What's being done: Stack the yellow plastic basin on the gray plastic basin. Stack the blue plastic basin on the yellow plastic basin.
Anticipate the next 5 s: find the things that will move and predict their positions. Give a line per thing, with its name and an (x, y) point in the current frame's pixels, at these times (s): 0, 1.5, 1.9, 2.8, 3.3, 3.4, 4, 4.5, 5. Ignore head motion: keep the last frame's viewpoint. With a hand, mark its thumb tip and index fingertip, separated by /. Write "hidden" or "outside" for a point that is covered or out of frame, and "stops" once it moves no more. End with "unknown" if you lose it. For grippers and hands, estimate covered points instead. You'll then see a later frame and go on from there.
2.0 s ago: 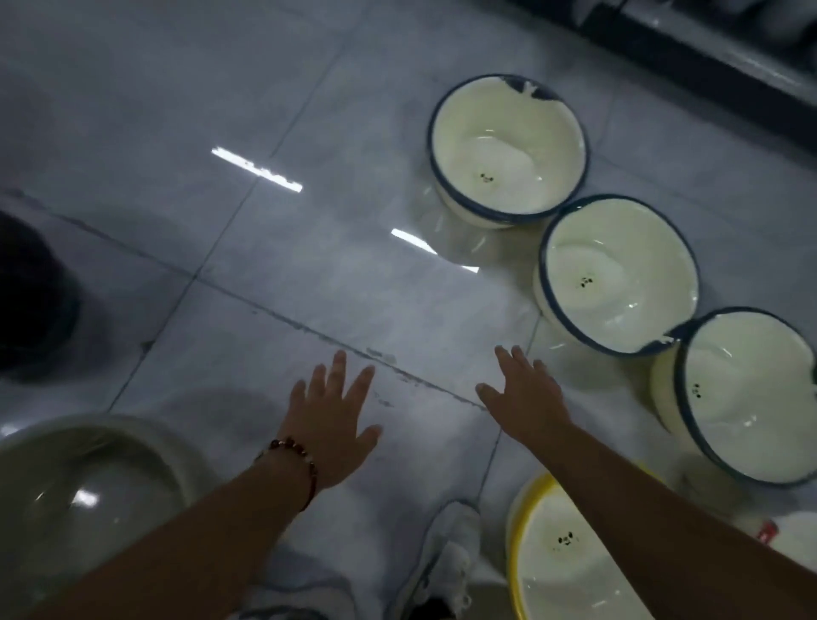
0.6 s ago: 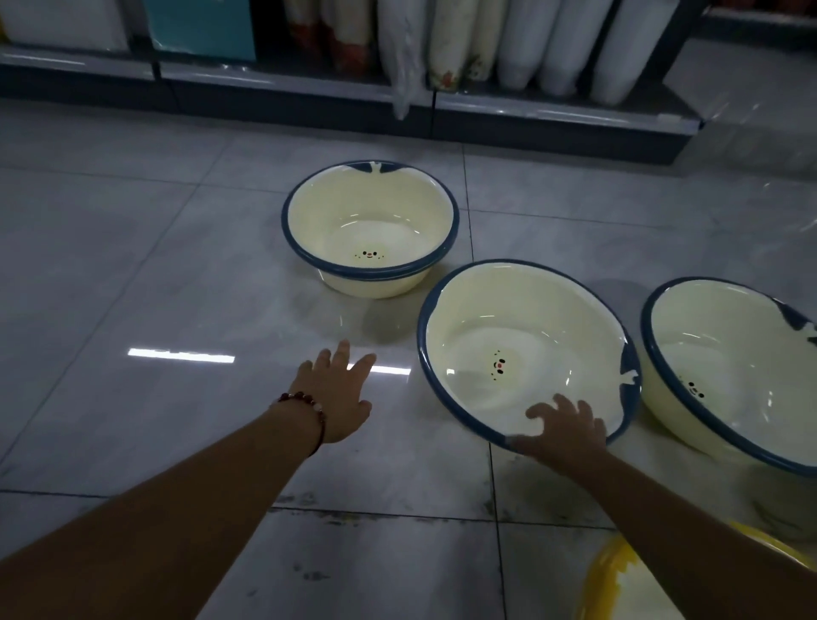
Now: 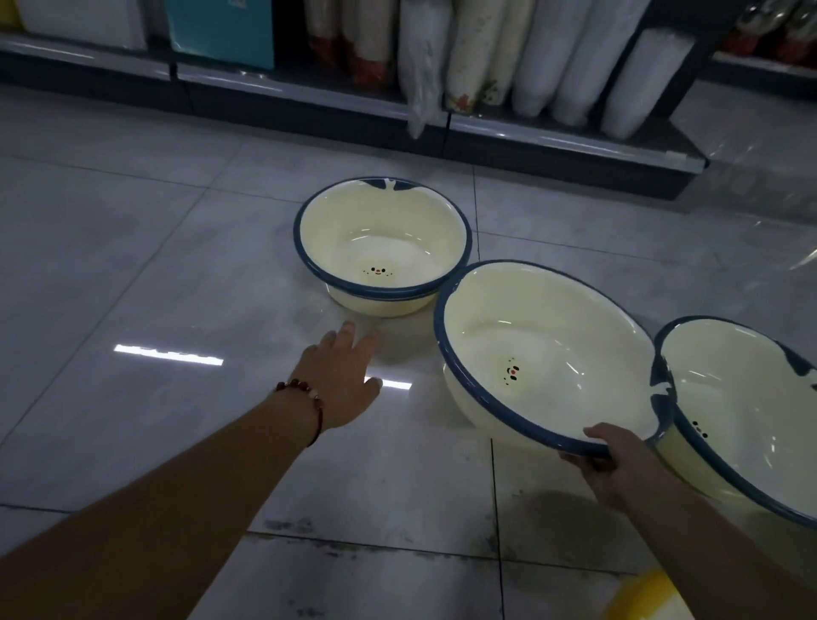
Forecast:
cream basin with blue rim: (382, 245) (391, 374) (441, 480) hidden hidden hidden hidden hidden hidden
cream basin with blue rim: (551, 358) (397, 287) (476, 375) (536, 499) stops
cream basin with yellow rim: (648, 601) (648, 601) (648, 601) (648, 601) outside outside outside outside (643, 460)
left hand: (380, 373)/(378, 322) (352, 351)/(344, 333) (422, 470)/(411, 413) outside outside outside outside unknown
right hand: (575, 433)/(582, 440) (467, 322)/(477, 323) (555, 441)/(580, 430) outside outside outside outside unknown

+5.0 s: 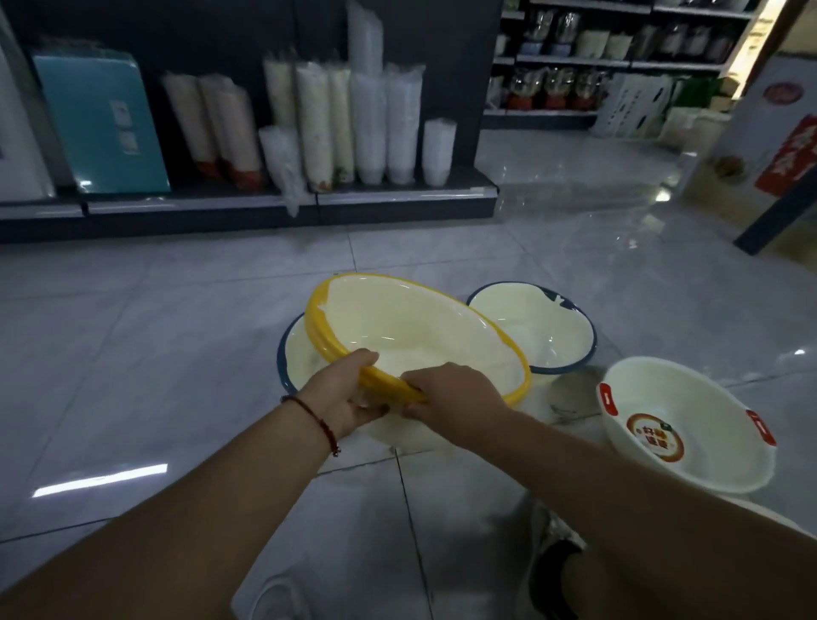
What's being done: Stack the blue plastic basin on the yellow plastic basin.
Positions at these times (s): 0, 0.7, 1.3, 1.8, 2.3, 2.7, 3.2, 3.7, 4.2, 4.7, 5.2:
cream basin with yellow rim: (415, 348) (354, 321) (359, 364) (356, 374) stops
cream basin with blue rim: (536, 327) (536, 327) (536, 327) (536, 327) (536, 327) (536, 327) (536, 327) (522, 355) (517, 372) (522, 344) (445, 324)
left hand: (383, 356)/(377, 367) (310, 346)/(310, 353) (321, 399)/(311, 426) (384, 367)/(372, 342) (463, 397)/(454, 371) (475, 385)/(468, 363) (451, 372)/(449, 361) (432, 383)/(428, 372) (431, 383)/(426, 375) (415, 374)/(408, 369) (382, 343)/(374, 370)
right hand: (400, 405)/(408, 395) (405, 344)/(410, 344) (413, 381)/(413, 382) (467, 374)/(486, 346) (563, 402)/(582, 381) (533, 395)/(551, 376) (506, 380)/(517, 362) (494, 376)/(510, 390) (531, 396)/(556, 412) (560, 345)/(568, 353) (511, 345)/(514, 347)

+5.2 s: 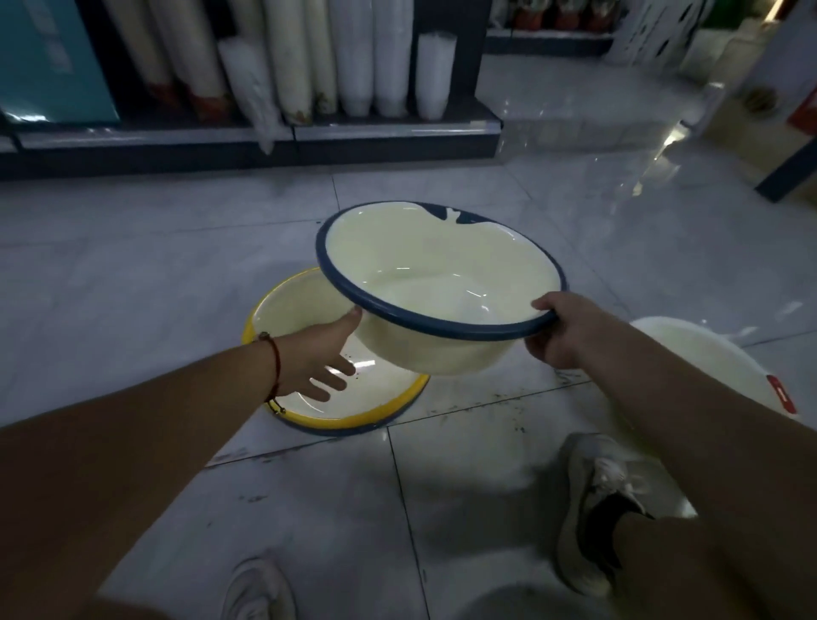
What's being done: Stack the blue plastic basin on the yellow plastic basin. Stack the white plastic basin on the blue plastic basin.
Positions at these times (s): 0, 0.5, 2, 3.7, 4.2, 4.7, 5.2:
cream basin with blue rim: (440, 281) (328, 314) (448, 378) (477, 389) stops
cream basin with blue rim: hidden hidden outside outside outside outside (767, 564)
left hand: (362, 309)/(354, 340) (239, 338)/(233, 340) (384, 411)/(359, 383) (558, 486)/(578, 424) (515, 478)/(531, 419) (486, 445)/(499, 379) (470, 452)/(467, 375)
right hand: (523, 309)/(526, 312) (399, 332)/(401, 335) (514, 433)/(530, 445) unknown

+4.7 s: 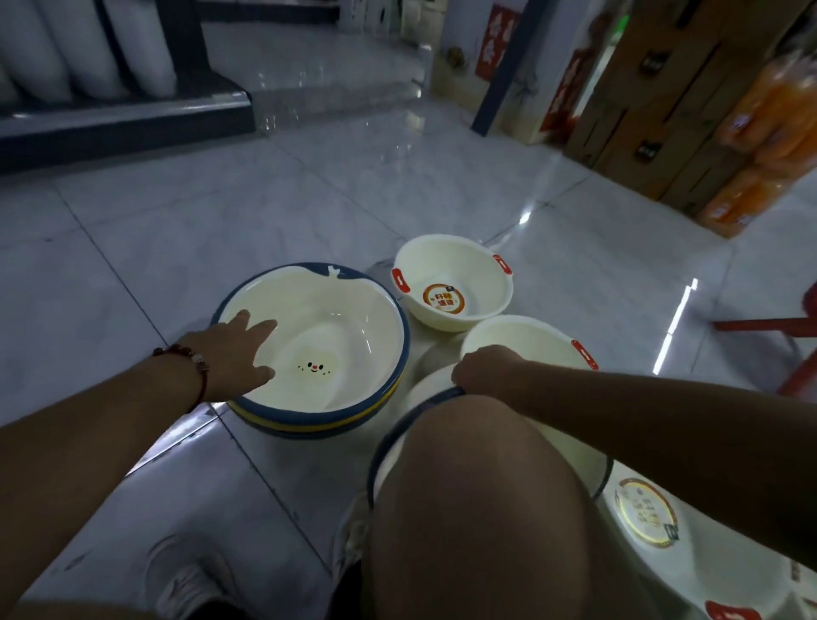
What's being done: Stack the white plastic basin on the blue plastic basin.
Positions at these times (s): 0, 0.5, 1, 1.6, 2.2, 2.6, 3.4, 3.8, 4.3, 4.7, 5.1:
cream basin with blue rim: (492, 441) (424, 325) (340, 304) (311, 339) (368, 377) (381, 383) (430, 354) stops
gray plastic basin: hidden hidden hidden hidden hidden hidden outside outside outside outside (706, 335)
left hand: (275, 366)/(273, 312) (249, 372)/(233, 314) (197, 318)/(194, 315) (229, 356)/(218, 369) (293, 395)/(275, 407) (385, 373)/(377, 335) (681, 546)/(685, 498) (641, 504)/(645, 465) (691, 543)/(697, 495) (784, 511)/(743, 452) (541, 333)/(541, 332)
right hand: (468, 389)/(471, 390) (471, 229)/(478, 232) (421, 254)/(432, 260) (384, 353)/(395, 332) (439, 409)/(466, 373) (479, 419)/(497, 383) outside outside outside outside (735, 437)/(712, 388)

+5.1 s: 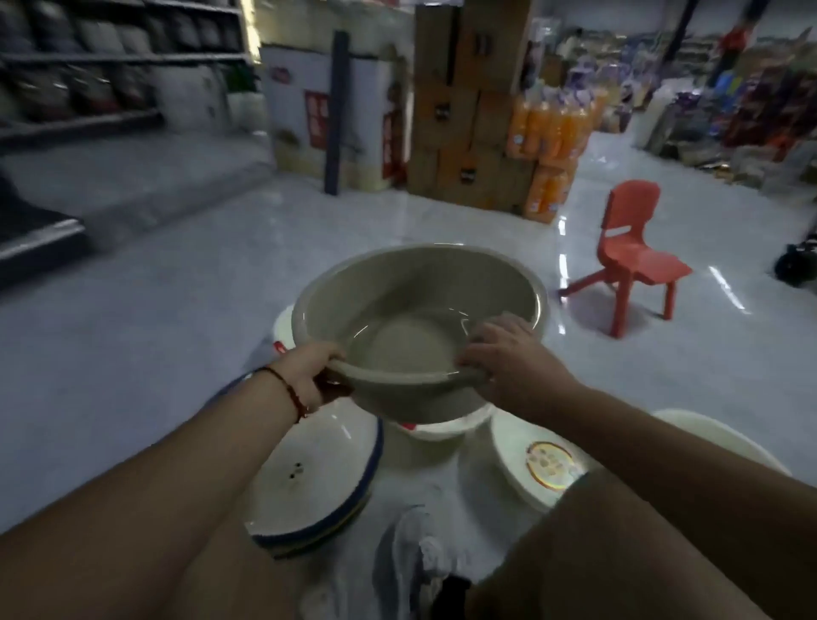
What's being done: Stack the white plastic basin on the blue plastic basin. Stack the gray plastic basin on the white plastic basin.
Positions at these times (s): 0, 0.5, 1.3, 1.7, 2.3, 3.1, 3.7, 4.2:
gray plastic basin: (419, 329) (47, 379) hidden hidden hidden outside hidden hidden
left hand: (347, 362)/(344, 362) outside unknown
right hand: (477, 385)/(457, 357) (192, 332)/(188, 332) unknown

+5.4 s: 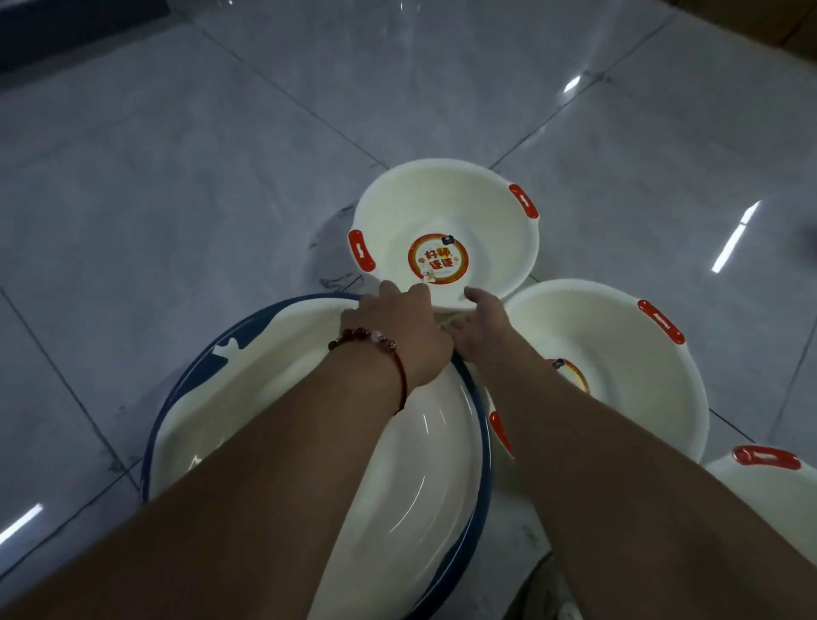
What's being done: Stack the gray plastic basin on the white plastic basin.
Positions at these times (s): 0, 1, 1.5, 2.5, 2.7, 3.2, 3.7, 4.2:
white basin with red handles: (444, 233) (435, 229) (573, 248) (676, 400) (677, 415) (638, 397) (618, 381) (618, 381)
left hand: (444, 325)/(423, 293) (433, 327)/(419, 301) (486, 287)/(465, 307) (579, 429)/(552, 431) (583, 448)/(546, 445) (560, 455)/(555, 447) (579, 450)/(578, 395) outside
right hand: (456, 291)/(450, 308) (449, 269)/(447, 280) (606, 300)/(596, 311) (754, 436)/(750, 436) (749, 459)/(758, 458) (674, 483)/(688, 488) (647, 494)/(653, 440) outside

